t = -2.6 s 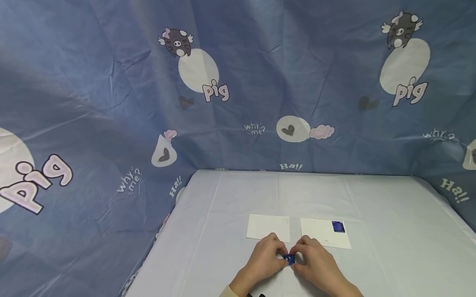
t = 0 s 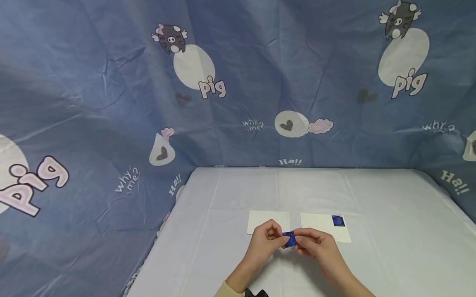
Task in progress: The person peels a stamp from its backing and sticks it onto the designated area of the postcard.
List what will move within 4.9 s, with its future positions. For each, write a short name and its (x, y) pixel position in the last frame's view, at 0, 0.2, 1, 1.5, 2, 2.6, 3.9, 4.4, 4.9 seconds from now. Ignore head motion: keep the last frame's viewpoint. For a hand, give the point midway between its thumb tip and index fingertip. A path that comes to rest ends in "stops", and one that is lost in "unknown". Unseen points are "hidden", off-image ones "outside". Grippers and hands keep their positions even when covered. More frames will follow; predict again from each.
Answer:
white stamp backing paper: hidden hidden hidden hidden (291, 243) (291, 244) (296, 243) (295, 256) (295, 260)
right hand: (290, 235) (288, 236) (286, 238) (285, 238) (286, 238) (287, 238) (292, 238) (288, 249) (288, 251)

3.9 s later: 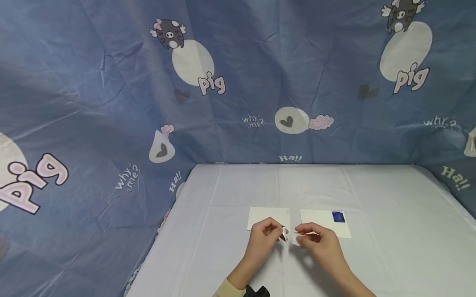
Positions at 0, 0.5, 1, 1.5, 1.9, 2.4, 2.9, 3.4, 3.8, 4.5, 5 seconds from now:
blue postage stamp: (284, 233) (284, 234) (283, 234) (284, 234) (283, 234) (287, 238) (290, 239) (293, 238) (294, 238) (292, 236) (290, 234)
white stamp backing paper: (296, 239) (295, 252) (295, 256) stops
left hand: (278, 230) (278, 229) (277, 228) (278, 229) (277, 229) (281, 233) (285, 235) (285, 238) (285, 235) (284, 233) (278, 227)
right hand: (292, 235) (288, 245) (288, 247) (290, 248) (289, 245) (284, 237) (286, 236) (291, 231) (292, 231) (290, 233) (288, 232)

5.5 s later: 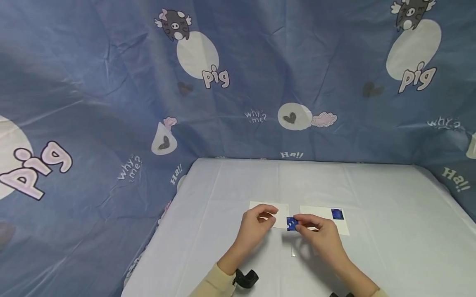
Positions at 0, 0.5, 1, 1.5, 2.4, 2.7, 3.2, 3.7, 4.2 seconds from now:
blue postage stamp: (292, 224) (292, 216) (291, 209) (289, 206) (283, 208) stops
left hand: (271, 215) (259, 208) (255, 206) (250, 209) (249, 213) stops
right hand: (290, 223) (290, 214) (288, 207) (285, 204) (279, 207) stops

